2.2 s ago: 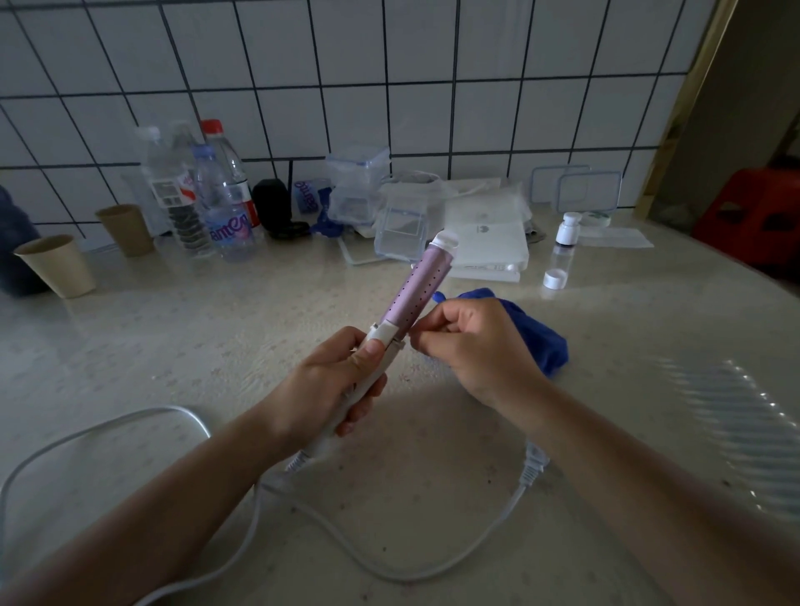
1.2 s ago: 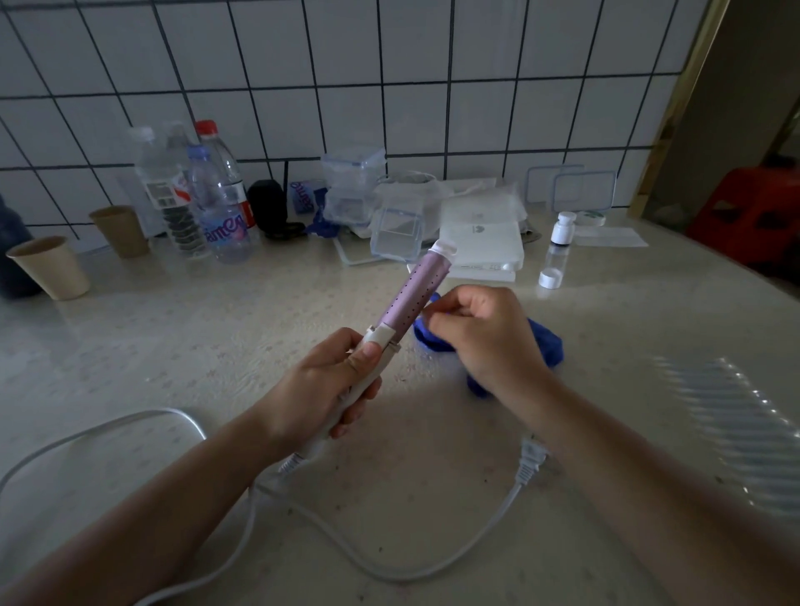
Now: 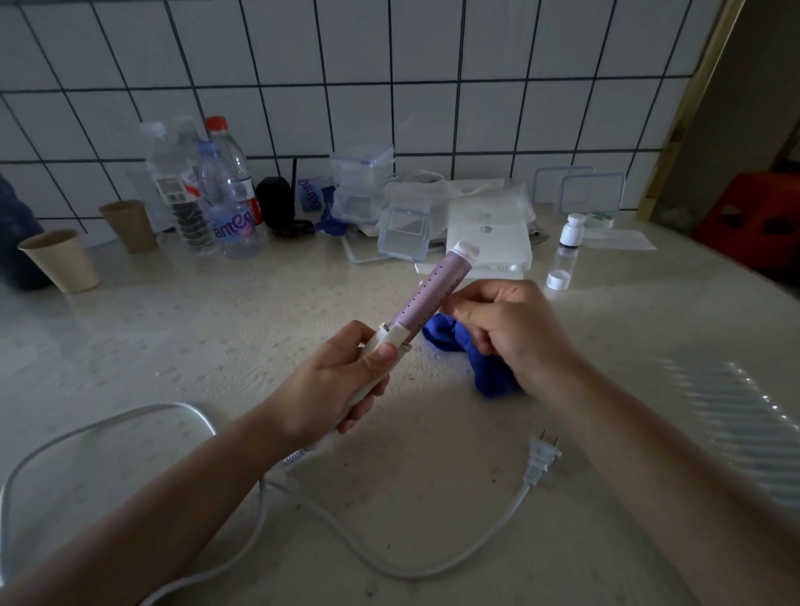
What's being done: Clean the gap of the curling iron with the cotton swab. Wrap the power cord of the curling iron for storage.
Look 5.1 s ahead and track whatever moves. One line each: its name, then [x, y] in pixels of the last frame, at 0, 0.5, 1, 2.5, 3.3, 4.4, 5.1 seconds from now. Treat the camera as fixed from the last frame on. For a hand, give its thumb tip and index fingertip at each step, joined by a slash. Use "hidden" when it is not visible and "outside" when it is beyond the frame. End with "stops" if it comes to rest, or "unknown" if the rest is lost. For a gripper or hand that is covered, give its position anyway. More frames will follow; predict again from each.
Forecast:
pink and white curling iron with cord: [392, 337] [385, 332] [382, 330] [389, 339] [381, 332] [383, 335] [407, 395]
cotton swab: [440, 306] [423, 321] [432, 305] [442, 303] [417, 331] [465, 289] [574, 440]
left hand: [392, 343]/[385, 356] [386, 335]/[376, 356] [384, 332]/[375, 353] [391, 342]/[381, 361] [379, 332]/[371, 355] [381, 338]/[372, 356] [392, 440]/[414, 380]
right hand: [444, 304]/[437, 308] [430, 316]/[427, 332] [440, 308]/[434, 320] [448, 307]/[449, 326] [414, 335]/[417, 352] [477, 295]/[470, 307] [590, 453]/[581, 442]

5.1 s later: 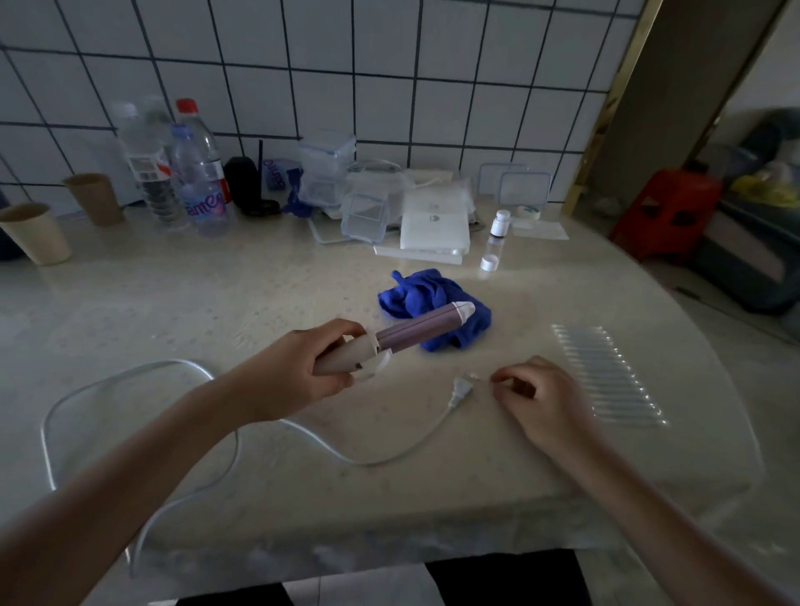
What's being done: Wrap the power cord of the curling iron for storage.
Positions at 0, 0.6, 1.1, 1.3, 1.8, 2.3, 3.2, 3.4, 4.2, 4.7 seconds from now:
pink and white curling iron with cord: [366, 346] [366, 347] [377, 358] [366, 338] [347, 296] [332, 337] [327, 282] [351, 284] [323, 343] [320, 335]
cotton swab: [485, 380] hidden hidden hidden [585, 347] stops
left hand: [355, 378]/[371, 335] [330, 377]/[356, 318] [323, 372]/[324, 359] [313, 355]/[307, 360] [298, 322]/[307, 320] [282, 355]/[289, 366] [249, 315]/[267, 322] [309, 305]/[309, 319] [247, 344]/[261, 348] [267, 347]/[259, 363]
right hand: [495, 388]/[489, 381] [401, 360]/[398, 374] [375, 383]/[390, 356] [401, 344]/[398, 335] [247, 436]/[235, 457] [357, 372]/[366, 389] [371, 332]/[369, 355] [331, 360]/[356, 397] [399, 306]/[397, 308] [364, 379]/[390, 394]

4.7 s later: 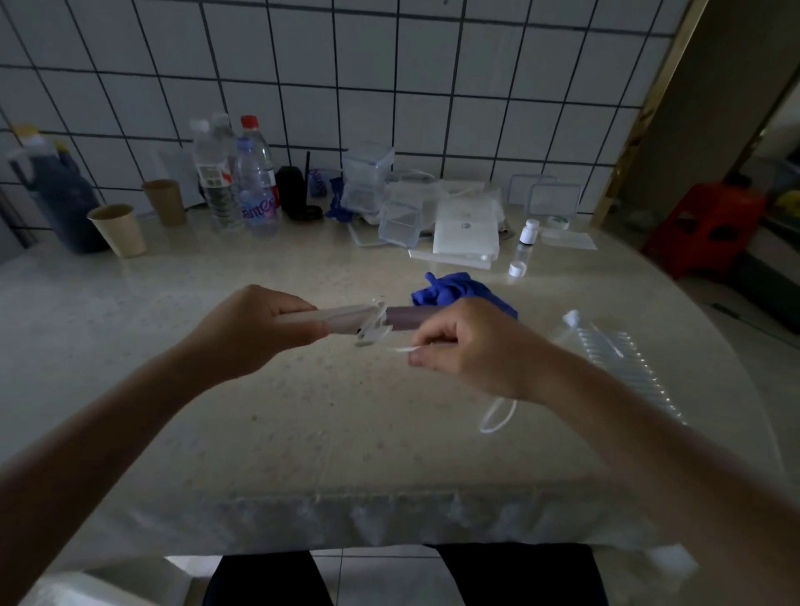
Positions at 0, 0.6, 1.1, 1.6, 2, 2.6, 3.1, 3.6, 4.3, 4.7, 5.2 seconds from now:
pink and white curling iron with cord: [371, 320] [345, 274] [332, 289] [346, 350] [351, 321] [358, 292] [370, 385] [404, 306] [457, 374] [456, 386] [467, 391]
left hand: [326, 328]/[318, 342] [304, 293]/[302, 305] [274, 310]/[271, 330] [282, 346]/[284, 370] [307, 328]/[305, 340] [305, 309]/[309, 326] [305, 376]/[296, 399] [378, 348]/[391, 360] [338, 400]/[316, 363] [328, 413]/[306, 367] [327, 427]/[298, 382]
right hand: [407, 358]/[429, 372] [393, 363]/[420, 389] [417, 315]/[430, 352] [415, 295]/[432, 320] [389, 365]/[418, 384] [405, 355]/[406, 378] [415, 349]/[396, 349] [379, 310]/[384, 314] [445, 399]/[452, 341] [444, 409]/[444, 363] [447, 404]/[464, 370]

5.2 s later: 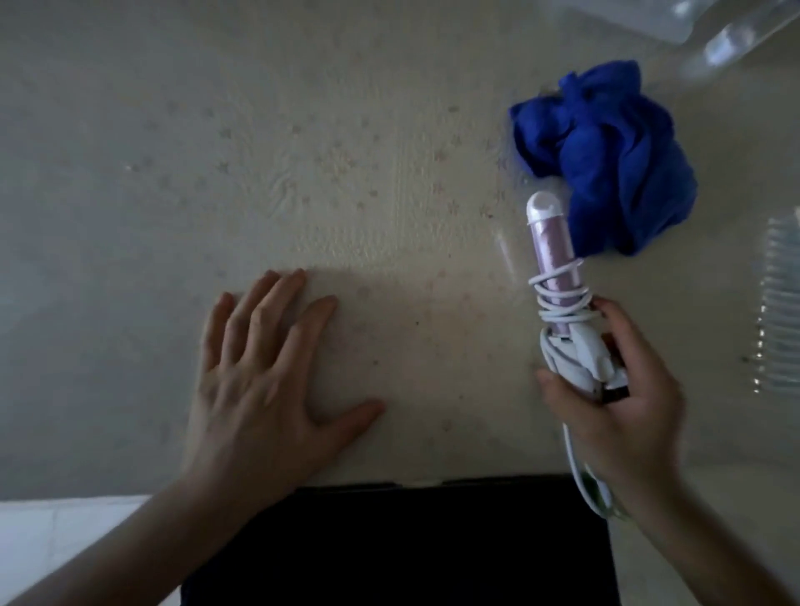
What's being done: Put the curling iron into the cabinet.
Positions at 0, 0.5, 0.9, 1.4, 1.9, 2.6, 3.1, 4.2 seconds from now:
pink and white curling iron with cord: [579, 354] [600, 371] [612, 570] hidden hidden hidden hidden hidden
left hand: [373, 400]/[317, 308] [330, 406]/[269, 295] unknown
right hand: [545, 370]/[577, 306] [559, 413]/[567, 381] outside unknown

